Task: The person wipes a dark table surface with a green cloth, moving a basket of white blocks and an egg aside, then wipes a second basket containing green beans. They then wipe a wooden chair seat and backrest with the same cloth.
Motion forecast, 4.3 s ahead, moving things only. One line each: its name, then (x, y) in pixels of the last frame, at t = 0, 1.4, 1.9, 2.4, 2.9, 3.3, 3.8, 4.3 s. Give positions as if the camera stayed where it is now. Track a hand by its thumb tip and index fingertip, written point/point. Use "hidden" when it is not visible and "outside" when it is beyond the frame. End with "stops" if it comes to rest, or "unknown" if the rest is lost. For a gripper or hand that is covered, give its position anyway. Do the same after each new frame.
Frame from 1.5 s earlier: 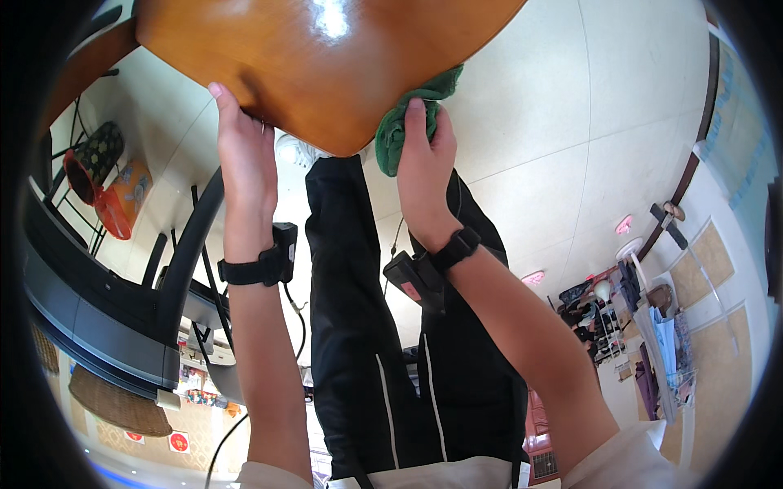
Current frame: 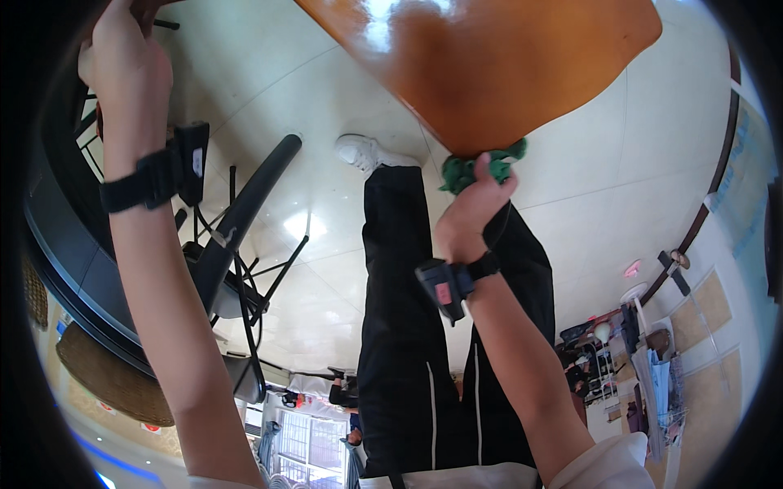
green cloth: (475, 169) (493, 72) (401, 79) outside outside (395, 1) (399, 0) (386, 224)
wooden chair: (477, 61) outside outside outside stops
right hand: (489, 153)/(501, 152) (522, 59)/(526, 66) (401, 41)/(409, 52) outside (386, 45)/(378, 6) (403, 2)/outside (412, 19)/outside (358, 293)/(338, 133)

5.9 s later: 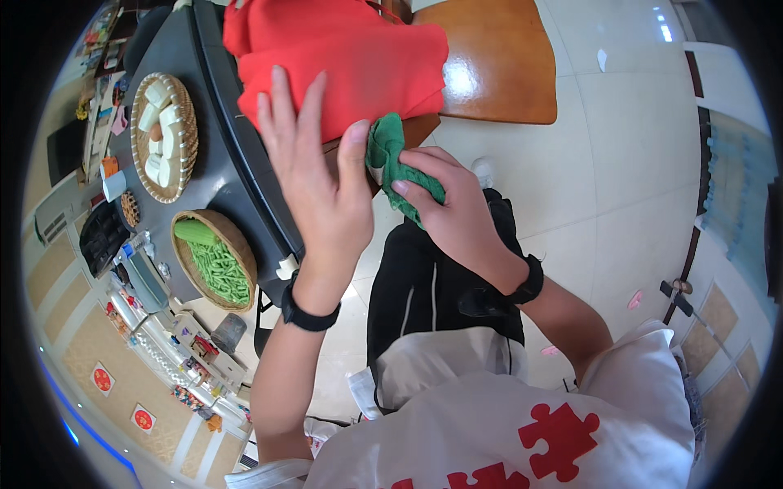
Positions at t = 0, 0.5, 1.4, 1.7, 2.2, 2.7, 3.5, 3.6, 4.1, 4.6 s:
green cloth: (398, 169) (411, 122) (398, 150) (410, 178) (646, 204) hidden (399, 168) (398, 183) (363, 183) (344, 181)
left hand: (357, 128)/(324, 81) (365, 123)/(336, 78) (374, 125)/(336, 82) (369, 122)/(339, 73) (381, 121)/(338, 78) (382, 120)/(339, 77) (359, 126)/(335, 75) (363, 129)/(333, 74) (343, 32)/(317, 11) (350, 42)/(343, 15)
right hand: (398, 185)/(401, 159) (404, 123)/(410, 109) (393, 157)/(394, 138) (378, 168)/(380, 159) (660, 212)/(651, 161) unknown

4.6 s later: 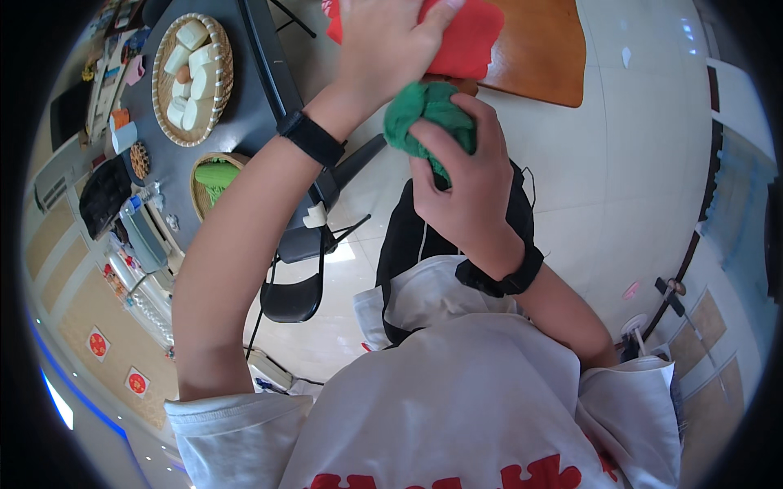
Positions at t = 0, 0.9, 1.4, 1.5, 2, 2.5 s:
green cloth: (428, 120) (425, 114) (435, 136) (433, 126) (454, 91) hidden
left hand: (452, 1)/outside (474, 21)/outside (490, 21)/outside (498, 15)/outside outside (397, 33)/(414, 4)
right hand: (425, 155)/(416, 125) (428, 140)/(408, 110) (441, 153)/(414, 131) (436, 145)/(412, 118) (449, 128)/(416, 101) (467, 136)/(430, 117)

